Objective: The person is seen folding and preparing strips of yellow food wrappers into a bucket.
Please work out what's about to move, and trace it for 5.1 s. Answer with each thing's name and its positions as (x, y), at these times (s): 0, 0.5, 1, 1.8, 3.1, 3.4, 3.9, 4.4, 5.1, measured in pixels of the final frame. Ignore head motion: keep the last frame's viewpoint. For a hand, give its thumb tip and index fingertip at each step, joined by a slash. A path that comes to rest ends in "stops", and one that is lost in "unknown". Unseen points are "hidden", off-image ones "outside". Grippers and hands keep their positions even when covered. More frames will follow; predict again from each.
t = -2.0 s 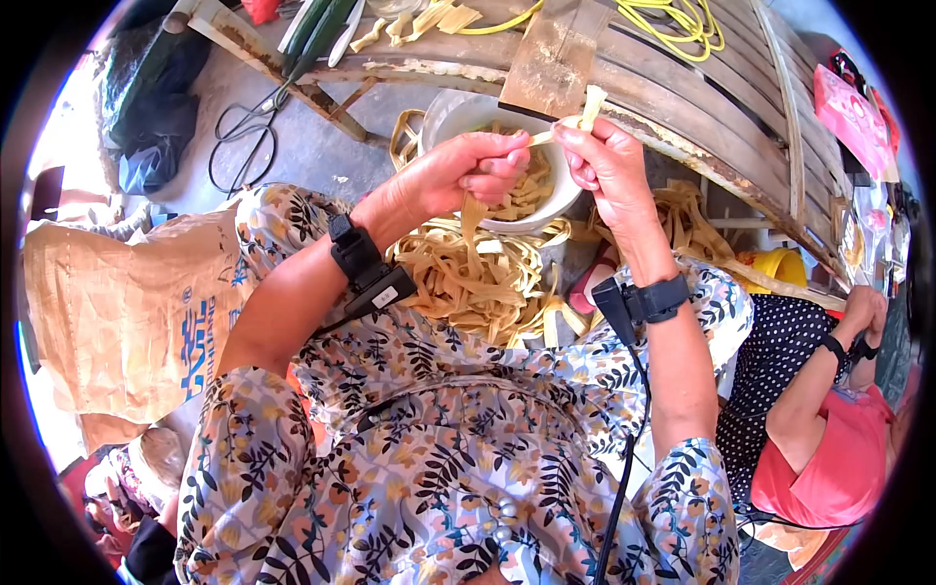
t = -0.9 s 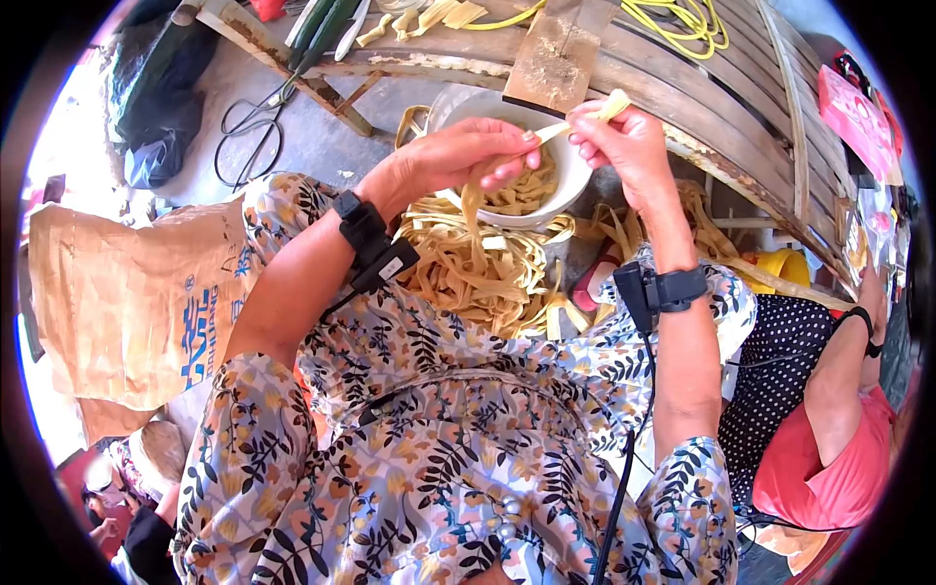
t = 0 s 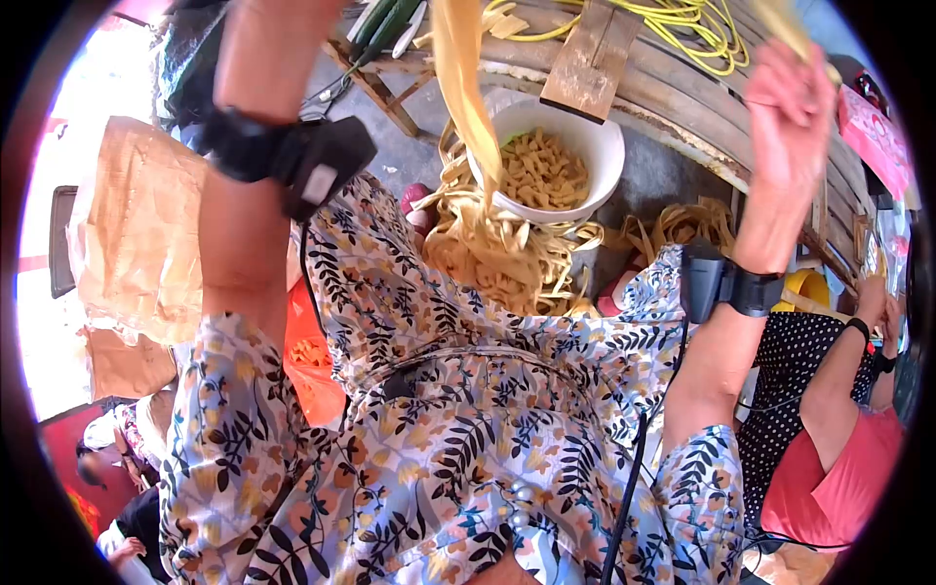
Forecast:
long yellow tofu skin strip: (512, 108) (410, 94) (533, 110) (584, 24) (473, 115) (559, 114) (577, 126) (585, 110) (586, 112)
yellow tofu skin knot: (769, 93) (775, 81) (654, 53) (649, 40) hidden hidden hidden hidden hidden

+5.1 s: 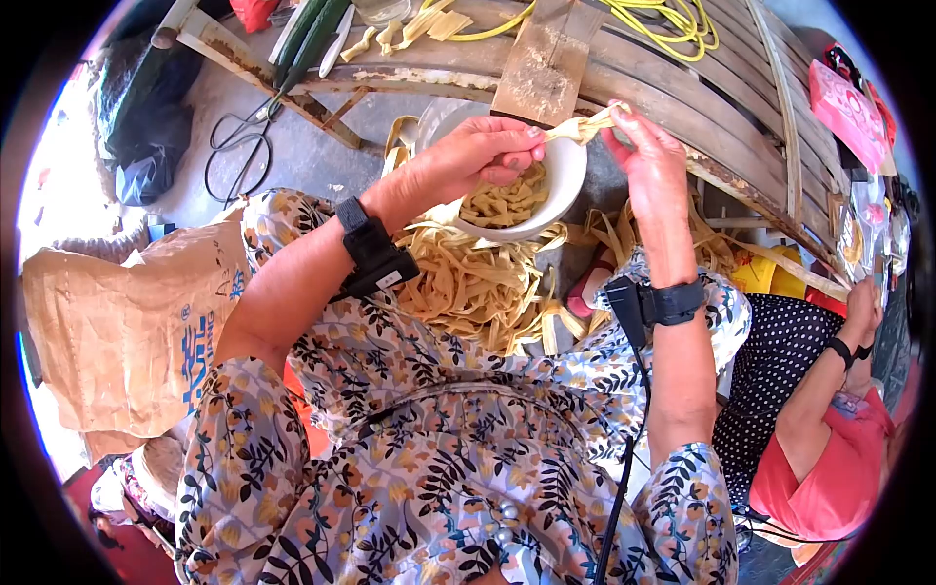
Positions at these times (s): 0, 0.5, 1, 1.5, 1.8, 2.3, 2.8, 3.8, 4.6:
long yellow tofu skin strip: (553, 135) (544, 134) (541, 53) (535, 18) (510, 25) (427, 156) (522, 118) (542, 134) (539, 144)
yellow tofu skin knot: (588, 126) (600, 113) (634, 55) (620, 34) (597, 59) hidden hidden hidden hidden
left hand: (538, 134)/(542, 159) (533, 134)/(536, 158) (519, 54)/(518, 71) (512, 20)/(510, 30) (493, 34)/(497, 41) (556, 174)/(557, 162) (511, 113)/(521, 128) (527, 122)/(540, 125) (539, 129)/(545, 146)
right hand: (621, 112)/(613, 106) (565, 132)/(559, 123) (613, 57)/(607, 60) (598, 31)/(594, 34) (581, 62)/(579, 66) (564, 136)/(564, 137) (561, 148)/(520, 157) (534, 135)/(537, 143) (593, 122)/(591, 115)

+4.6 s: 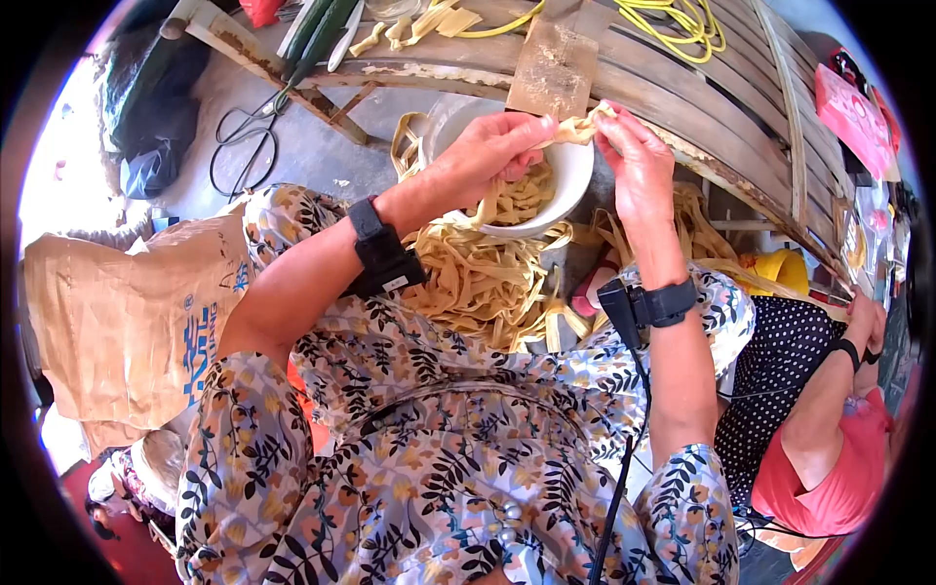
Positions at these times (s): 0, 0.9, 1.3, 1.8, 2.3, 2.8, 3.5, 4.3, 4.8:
long yellow tofu skin strip: (547, 140) (543, 140) (549, 116) (468, 104) (559, 14) (541, 50) (528, 137) (544, 193) (546, 164)
yellow tofu skin knot: (582, 129) (594, 118) (603, 99) (633, 51) (637, 31) (602, 72) hidden hidden hidden
left hand: (548, 125)/(554, 142) (530, 140)/(531, 166) (536, 113)/(528, 140) (550, 44)/(548, 64) (548, 12)/(547, 23) (525, 47)/(533, 56) (512, 139)/(520, 146) (509, 153)/(520, 150) (539, 164)/(558, 196)
right hand: (601, 119)/(600, 112) (579, 131)/(570, 133) (588, 101)/(572, 108) (609, 51)/(608, 51) (609, 23)/(611, 25) (590, 80)/(588, 76) (559, 149)/(562, 134) (542, 216)/(536, 221) (531, 157)/(521, 145)

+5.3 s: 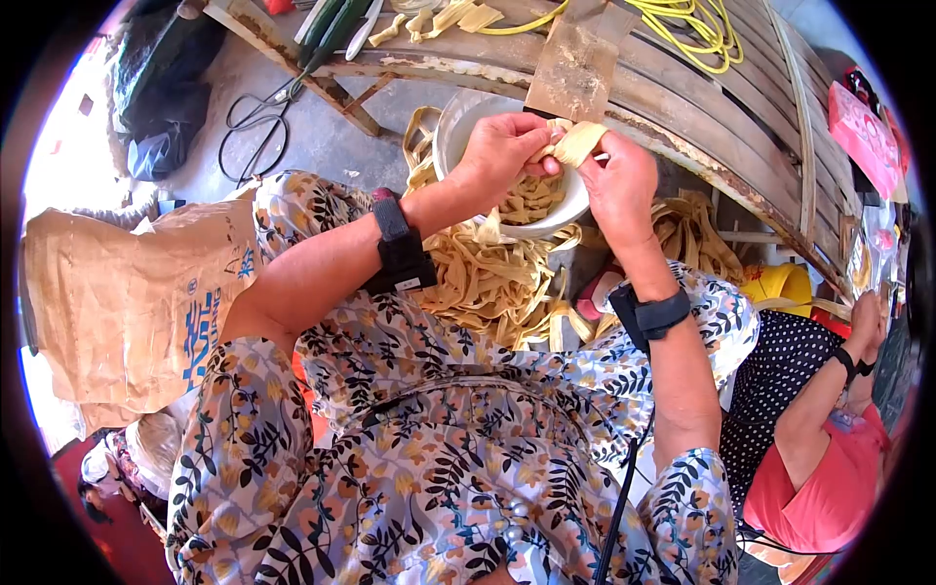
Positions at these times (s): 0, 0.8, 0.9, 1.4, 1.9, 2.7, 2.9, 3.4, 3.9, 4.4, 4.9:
long yellow tofu skin strip: (573, 143) (500, 202) (489, 209) (484, 212) (473, 184) (467, 93) (466, 92) (467, 91) (570, 96) (553, 162) (555, 168)
yellow tofu skin knot: hidden (597, 140) (595, 144) (610, 135) (618, 114) (654, 32) (657, 32) (657, 56) (554, 163) hidden hidden
left hand: (553, 132)/(565, 137) (562, 146)/(568, 163) (557, 151)/(562, 170) (557, 151)/(562, 175) (548, 133)/(547, 158) (553, 16)/(552, 26) (558, 13)/(557, 23) (537, 22)/(546, 36) (545, 96)/(553, 93) (543, 140)/(540, 129) (571, 158)/(583, 185)
right hand: (570, 152)/(576, 131) (623, 127)/(616, 118) (622, 128)/(615, 118) (576, 145)/(570, 141) (606, 121)/(593, 127) (639, 32)/(627, 34) (642, 31)/(630, 34) (655, 54)/(641, 62) (638, 107)/(628, 103) (569, 173)/(566, 183) (555, 155)/(549, 138)

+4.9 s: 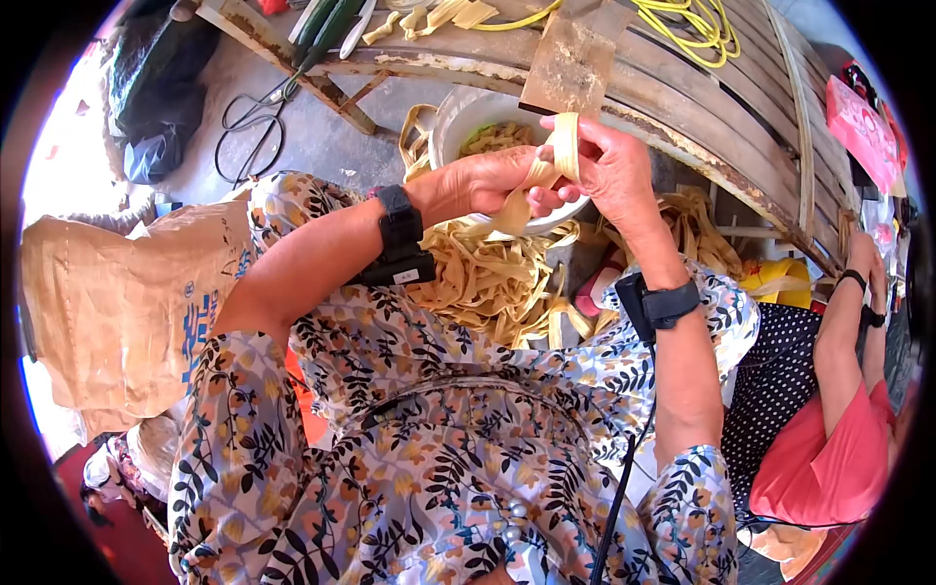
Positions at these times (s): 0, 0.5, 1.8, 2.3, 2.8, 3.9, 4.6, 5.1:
long yellow tofu skin strip: (553, 164) (564, 137) (496, 185) (556, 118) (576, 18) (545, 73) (545, 161) (561, 154)
yellow tofu skin knot: hidden hidden (614, 114) (628, 102) (658, 32) (525, 171) hidden hidden
left hand: (569, 154)/(581, 181) (560, 116)/(562, 123) (551, 128)/(552, 152) (547, 129)/(537, 138) (566, 14)/(561, 27) (535, 81)/(540, 77) (544, 121)/(535, 121) (580, 165)/(586, 185)
right hand: (553, 151)/(546, 134) (555, 137)/(562, 140) (587, 126)/(580, 124) (611, 108)/(593, 116) (634, 27)/(636, 30) (576, 147)/(579, 145) (554, 181)/(539, 192) (557, 156)/(556, 133)

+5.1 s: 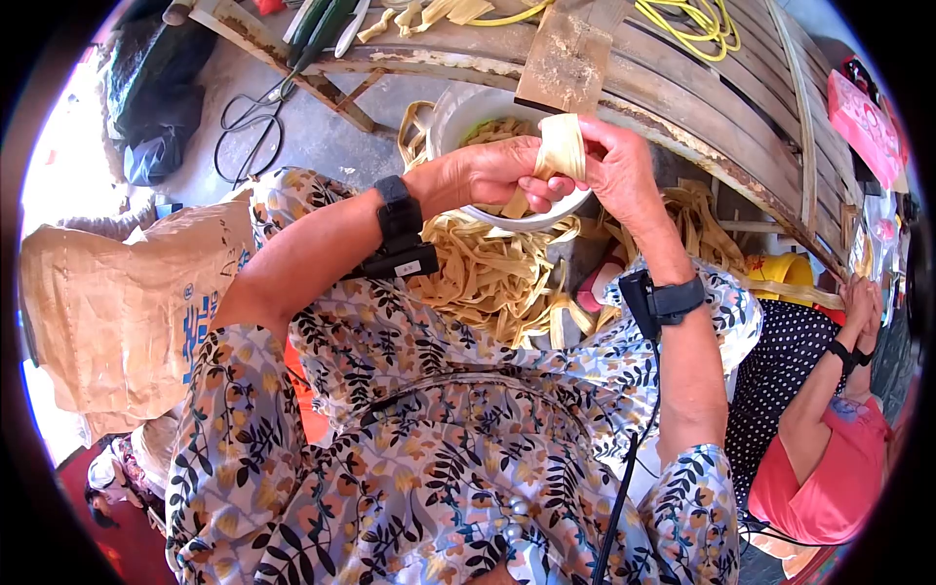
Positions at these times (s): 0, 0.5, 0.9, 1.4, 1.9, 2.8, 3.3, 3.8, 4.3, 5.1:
long yellow tofu skin strip: (559, 149) (578, 118) (570, 126) (598, 110) (579, 116) (580, 127) (584, 120) (578, 117) (524, 176) (545, 165)
left hand: (578, 161)/(584, 181) (565, 100)/(575, 107) (580, 124)/(564, 114) (567, 116)/(578, 135) (559, 113)/(559, 140) (576, 128)/(579, 144) (589, 123)/(590, 146) (588, 129)/(581, 149) (590, 123)/(592, 144) (576, 120)/(590, 143)
right hand: (554, 152)/(553, 129) (574, 126)/(581, 121) (580, 134)/(580, 124) (631, 100)/(620, 95) (600, 108)/(591, 107) (589, 104)/(580, 113) (597, 93)/(580, 103) (590, 89)/(582, 96) stops

